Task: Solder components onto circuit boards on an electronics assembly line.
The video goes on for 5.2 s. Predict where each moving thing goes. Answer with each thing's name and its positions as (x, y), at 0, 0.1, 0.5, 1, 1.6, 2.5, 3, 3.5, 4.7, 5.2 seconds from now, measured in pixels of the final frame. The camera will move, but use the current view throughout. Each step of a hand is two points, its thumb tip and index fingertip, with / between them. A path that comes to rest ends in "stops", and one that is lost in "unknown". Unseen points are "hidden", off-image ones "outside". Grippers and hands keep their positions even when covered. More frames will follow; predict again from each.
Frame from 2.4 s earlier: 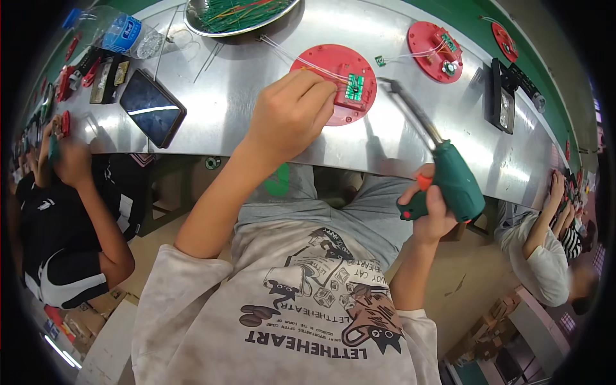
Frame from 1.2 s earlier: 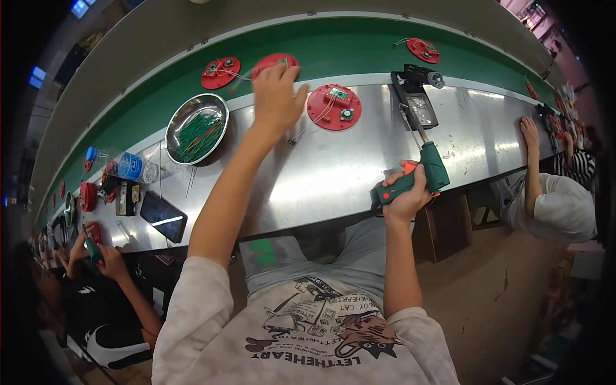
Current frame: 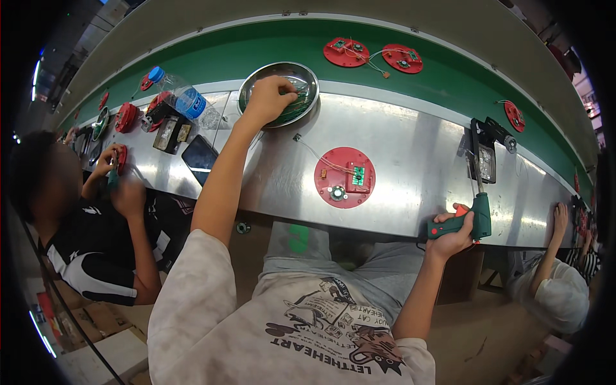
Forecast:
green soldering gun: (478, 217) (478, 215) (478, 214) (432, 237) (413, 240) (427, 236) (425, 240) (420, 240) (414, 239) (431, 241)
red disc with circuit board: (345, 177) (345, 177) (345, 177) (345, 177) (345, 177) (345, 177) (344, 176) (423, 68) stops
thin yellow wire: hidden hidden (295, 80) (342, 168) (345, 172) (345, 171) (342, 169) (342, 169) (351, 174) (351, 173)
left hand: (293, 96)/(290, 91) (291, 91)/(289, 87) (284, 81)/(286, 77) (330, 172)/(330, 168) (340, 181)/(338, 180) (341, 180)/(337, 180) (330, 174)/(335, 151) (331, 173)/(347, 153) (346, 178)/(346, 174) (345, 179)/(346, 174)
right hand: (473, 214)/(459, 206) (473, 213)/(459, 205) (473, 212)/(459, 205) (420, 241)/(423, 221) (393, 249)/(397, 231) (409, 243)/(412, 222) (408, 245)/(411, 225) (402, 246)/(407, 223) (394, 247)/(398, 229) (414, 246)/(416, 225)

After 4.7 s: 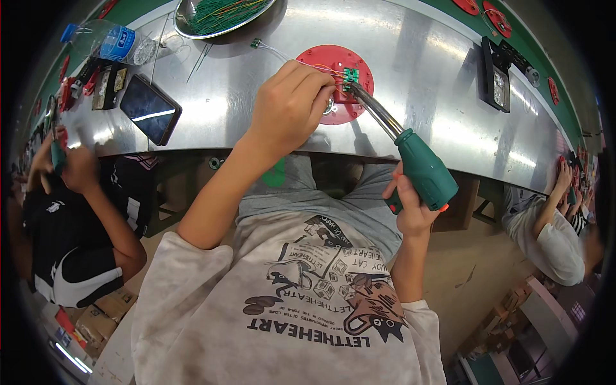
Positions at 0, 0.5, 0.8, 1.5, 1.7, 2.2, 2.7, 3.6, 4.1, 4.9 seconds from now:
green soldering gun: (424, 169) (447, 175) (456, 175) (511, 187) (509, 178) (507, 177) (511, 168) (514, 172) (513, 171) (446, 137)
red disc with circuit board: (466, 5) (466, 5) (466, 5) (466, 5) (478, 16) (449, 8) (357, 80) (321, 75) stops
thin yellow wire: hidden hidden hidden hidden hidden hidden hidden hidden outside (324, 57)
left hand: (329, 89)/(329, 83) (329, 89)/(329, 83) (327, 89)/(328, 81) (440, 5)/outside (479, 14)/(495, 10) outside/(454, 1) (335, 75)/(351, 61) outside outside (322, 68)/(321, 62)
right hand: (399, 179)/(402, 155) (425, 179)/(427, 152) (435, 176)/(438, 151) (506, 182)/(500, 166) (503, 171)/(497, 159) (502, 169)/(495, 162) (508, 160)/(496, 151) (511, 161)/(497, 155) (509, 163)/(496, 154) (418, 147)/(422, 116)

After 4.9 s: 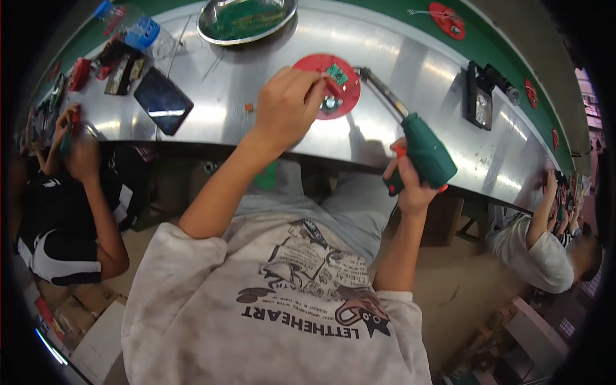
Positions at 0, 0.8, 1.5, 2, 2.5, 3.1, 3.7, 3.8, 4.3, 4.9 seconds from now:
green soldering gun: (426, 150) (441, 149) (421, 148) (404, 140) (402, 138) (411, 136) (415, 142) (416, 142) (416, 141) (402, 144)
red disc with circuit board: (326, 87) (326, 87) (326, 87) (326, 87) (326, 87) (326, 87) (302, 90) stops
thin yellow wire: (325, 76) (330, 81) (306, 83) (304, 83) (303, 83) (303, 84) (299, 83) (299, 83) (299, 83) (305, 84)
left hand: (322, 85)/(322, 80) (326, 87)/(327, 80) (302, 90)/(300, 85) (300, 92)/(297, 92) (302, 93)/(296, 96) (301, 92)/(297, 94) (304, 98)/(286, 63) (309, 97)/(293, 60) (300, 93)/(300, 70) (304, 94)/(301, 89)
right hand: (401, 159)/(406, 132) (424, 154)/(413, 140) (403, 154)/(403, 131) (381, 152)/(381, 131) (380, 153)/(378, 130) (389, 149)/(388, 125) (395, 151)/(394, 128) (395, 151)/(395, 127) (393, 152)/(394, 127) (381, 157)/(382, 131)

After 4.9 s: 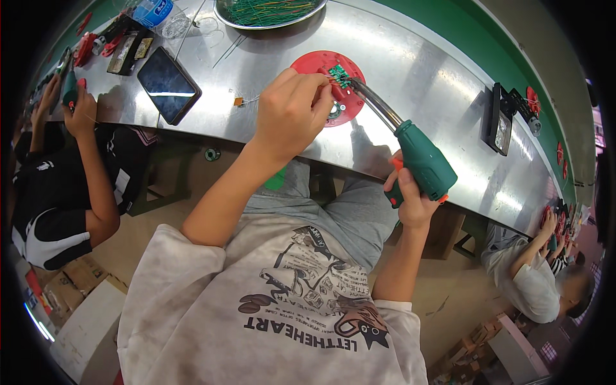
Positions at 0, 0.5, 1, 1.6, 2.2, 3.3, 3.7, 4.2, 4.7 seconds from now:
green soldering gun: (424, 160) (421, 159) (456, 166) (494, 190) (476, 203) (495, 195) (494, 194) (494, 193) (426, 178)
red disc with circuit board: (328, 89) (328, 89) (328, 89) (347, 82) (407, 96) outside stops
red disc with circuit board: hidden hidden hidden outside outside (365, 91) (350, 87) stops
thin yellow wire: hidden hidden hidden hidden hidden hidden hidden outside (355, 91)
left hand: (327, 91)/(325, 85) (327, 92)/(324, 88) (326, 93)/(324, 90) (345, 99)/(350, 61) (365, 94)/(383, 55) (371, 99)/(393, 83) outside outside (343, 98)/(343, 93)
right hand: (401, 171)/(405, 142) (397, 170)/(400, 146) (437, 170)/(433, 147) (486, 189)/(475, 176) (472, 196)/(466, 183) (490, 191)/(477, 182) (492, 188)/(479, 179) (488, 188)/(476, 178) (404, 184)/(411, 162)

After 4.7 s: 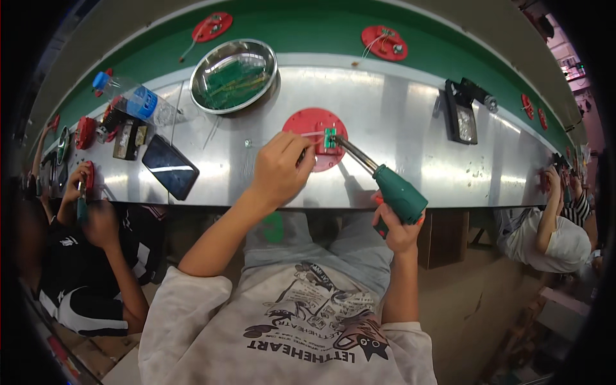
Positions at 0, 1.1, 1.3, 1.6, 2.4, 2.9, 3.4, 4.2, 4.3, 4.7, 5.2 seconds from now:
green soldering gun: (398, 194) (418, 194) (418, 193) (404, 195) (414, 191) (401, 191) (424, 182) (423, 179) (424, 179) (423, 178) (417, 186)
right hand: (381, 205)/(382, 185) (399, 204)/(397, 181) (399, 203)/(398, 178) (385, 207)/(385, 182) (395, 203)/(395, 176) (383, 205)/(382, 182) (409, 192)/(407, 168) (410, 188)/(406, 167) (410, 188)/(406, 167) (409, 188)/(404, 168) (402, 195)/(400, 172)

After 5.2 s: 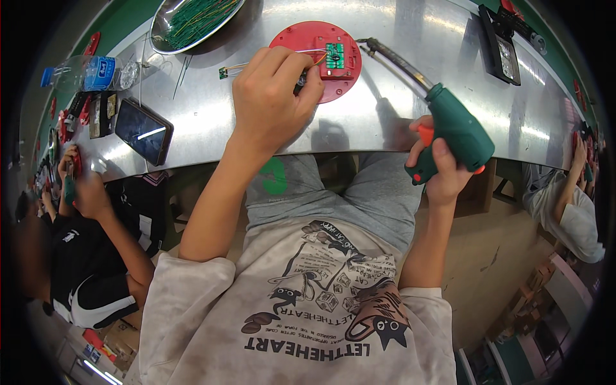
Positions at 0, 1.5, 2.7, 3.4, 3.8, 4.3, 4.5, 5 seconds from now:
green soldering gun: (459, 127) (490, 115) (501, 128) (518, 164) (518, 152) (523, 146) stops
red disc with circuit board: (316, 62) (316, 62) (333, 51) outside stops
red disc with circuit board: hidden hidden hidden outside (461, 9) (339, 67) (339, 57) (346, 52)
left hand: (312, 71)/(309, 67) (314, 72)/(312, 70) (324, 78)/(328, 29) outside outside (341, 54)/(332, 54) (332, 32)/(330, 16) outside
right hand: (441, 138)/(435, 106) (479, 121)/(460, 104) (489, 129)/(473, 114) (512, 164)/(500, 139) (510, 145)/(499, 128) (518, 141)/(501, 125) (519, 143)/(502, 126) (522, 144)/(507, 131)

